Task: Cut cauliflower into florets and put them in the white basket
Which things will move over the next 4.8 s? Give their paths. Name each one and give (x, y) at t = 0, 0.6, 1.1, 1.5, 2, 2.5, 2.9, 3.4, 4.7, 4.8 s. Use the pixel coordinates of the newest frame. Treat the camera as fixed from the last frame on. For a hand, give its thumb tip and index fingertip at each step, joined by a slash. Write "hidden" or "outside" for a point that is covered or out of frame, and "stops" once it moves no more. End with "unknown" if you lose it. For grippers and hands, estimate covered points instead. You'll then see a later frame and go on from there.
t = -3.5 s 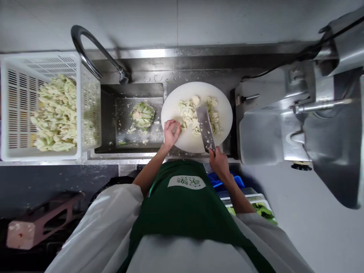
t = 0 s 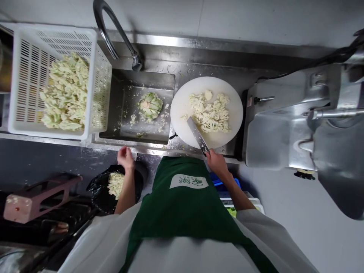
steel cleaver: (197, 134) (196, 136) (197, 127) (202, 125) (205, 135) (203, 138) (199, 113) (197, 111) (181, 99) (183, 96)
large cauliflower branch: (197, 102) (203, 93) (175, 100) (183, 117) (185, 117) (187, 119) (186, 120) (185, 118) stops
right hand: (207, 153)/(209, 154) (204, 155)/(204, 156) (204, 144)/(205, 145) (208, 142)/(208, 144) (213, 153)/(214, 155) (214, 160)/(214, 162) (207, 135)/(207, 136) (205, 133)/(205, 135) (192, 117)/(193, 117) (193, 114)/(194, 115)

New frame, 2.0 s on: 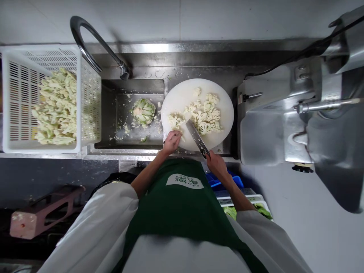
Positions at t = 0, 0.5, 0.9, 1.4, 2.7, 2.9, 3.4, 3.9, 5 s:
steel cleaver: (197, 137) (195, 141) (188, 117) (185, 115) (169, 104) (171, 102) (169, 102) (167, 101) (231, 122)
left hand: (181, 139)/(184, 136) (174, 123)/(173, 120) (172, 126)/(173, 124) (175, 124)/(170, 120) (176, 125)/(173, 120) (175, 125)/(173, 120) (175, 125)/(173, 120) (173, 126)/(171, 123) (191, 125)/(193, 123)
right hand: (206, 155)/(208, 157) (207, 162)/(208, 164) (197, 138)/(198, 139) (195, 137)/(196, 138) (181, 121)/(183, 121) (182, 119)/(184, 119) (180, 120)/(181, 121) (180, 119)/(183, 121) (228, 143)/(225, 145)

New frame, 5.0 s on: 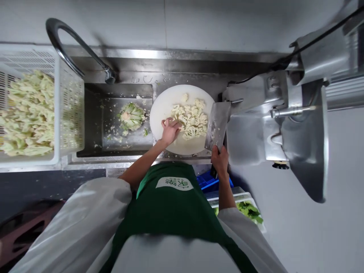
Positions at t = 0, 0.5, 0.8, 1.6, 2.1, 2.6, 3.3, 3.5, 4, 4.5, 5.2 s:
steel cleaver: (217, 126) (189, 136) (173, 141) (203, 138) (196, 148) (193, 148) (193, 145) (212, 150) (212, 145) (178, 148) (174, 145)
small cauliflower floret: (172, 122) (160, 133) (158, 139) hidden hidden hidden hidden hidden hidden hidden hidden
cauliflower sprig: hidden hidden (189, 133) (185, 132) (185, 132) (183, 131) (179, 130) hidden hidden hidden hidden
broad cauliflower cluster: hidden hidden hidden hidden hidden hidden (197, 131) (197, 131) (179, 118) (146, 134) (158, 140)
left hand: (180, 129)/(182, 127) (163, 133)/(160, 131) (161, 137)/(161, 136) (185, 138)/(185, 136) (184, 138)/(186, 138) (185, 138)/(185, 139) (181, 133)/(182, 133) (190, 131)/(196, 131) (181, 114)/(185, 115) (140, 123)/(148, 127) (162, 142)/(156, 139)
right hand: (215, 146)/(213, 147) (197, 158)/(198, 159) (186, 160)/(188, 162) (207, 160)/(208, 160) (208, 168)/(209, 169) (202, 170)/(203, 171) (203, 166)/(203, 167) (215, 172)/(214, 174) (213, 167)/(212, 168) (192, 161)/(194, 162) (189, 162)/(191, 163)

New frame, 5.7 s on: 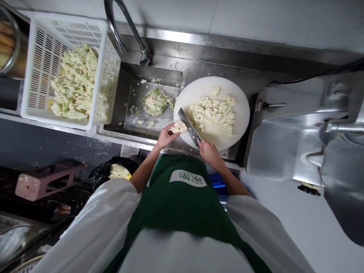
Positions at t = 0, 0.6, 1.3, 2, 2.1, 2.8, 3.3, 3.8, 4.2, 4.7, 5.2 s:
steel cleaver: (189, 126) (202, 129) (203, 129) (203, 129) (203, 129) (186, 121) (188, 119) (214, 115) (225, 126) (220, 124) (203, 121)
broad cauliflower cluster: (179, 127) (187, 124) (185, 122) (188, 121) (188, 121) (183, 124) (182, 129) (189, 128) hidden hidden hidden
left hand: (180, 133)/(176, 124) (186, 131)/(184, 124) (185, 124)/(181, 121) (186, 124)/(184, 120) (186, 124)/(184, 119) (182, 126)/(179, 123) (181, 131)/(180, 131) (192, 133)/(191, 125) (196, 121)/(194, 113) (190, 121)/(190, 113) (192, 122)/(189, 117)
right hand: (200, 144)/(201, 145) (209, 148)/(211, 149) (210, 147)/(211, 149) (210, 147)/(211, 149) (210, 147)/(211, 149) (197, 142)/(199, 143) (196, 138)/(197, 140) (212, 140)/(212, 142) (220, 148)/(219, 150) (217, 146)/(215, 149) (206, 145)/(206, 148)

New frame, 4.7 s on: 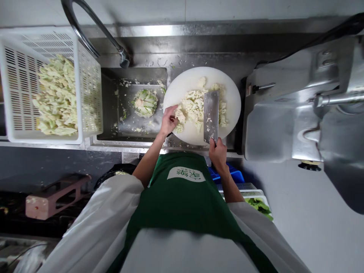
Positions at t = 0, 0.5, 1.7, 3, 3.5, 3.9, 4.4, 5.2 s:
steel cleaver: (211, 116) (194, 116) (194, 126) (190, 134) (188, 130) (187, 130) (197, 125) (185, 137)
small cauliflower piece: hidden hidden hidden (181, 110) (174, 121) (175, 119) (176, 122) hidden
left hand: (181, 118)/(180, 110) (183, 119)/(180, 114) (185, 121)/(181, 119) (184, 115)/(185, 112) (177, 120)/(175, 122) (177, 121)/(174, 120) (180, 126)/(177, 123) (177, 109)/(177, 102)
right hand: (212, 140)/(211, 143) (201, 140)/(202, 143) (203, 145)/(204, 146) (205, 152)/(206, 152) (200, 151)/(201, 152) (200, 150)/(199, 147) (207, 142)/(209, 144) (200, 152)/(201, 153)

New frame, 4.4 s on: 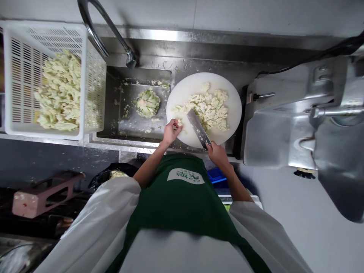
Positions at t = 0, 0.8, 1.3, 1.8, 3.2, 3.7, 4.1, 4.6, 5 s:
steel cleaver: (198, 128) (186, 139) (196, 129) (196, 129) (190, 123) (181, 120) (221, 112) (245, 133) (239, 123)
cauliflower trimmings: (177, 109) (180, 105) (138, 146) hidden hidden hidden hidden hidden hidden
cauliflower stem piece: hidden hidden hidden hidden (180, 126) (180, 125) (189, 120) hidden hidden
small cauliflower floret: hidden hidden hidden hidden hidden hidden hidden (212, 105) (202, 100)
left hand: (182, 127)/(179, 124) (180, 111)/(181, 104) (136, 138)/(138, 141) (113, 159)/(115, 162) (179, 127)/(179, 126) (179, 127)/(180, 127) (196, 119)/(197, 117) (216, 114)/(219, 107) (204, 96)/(201, 97)
right hand: (208, 145)/(209, 147) (200, 155)/(201, 156) (204, 146)/(205, 148) (202, 148)/(205, 149) (199, 143)/(199, 145) (190, 139)/(190, 140) (221, 137)/(220, 139) (237, 153)/(233, 153) (232, 146)/(228, 147)

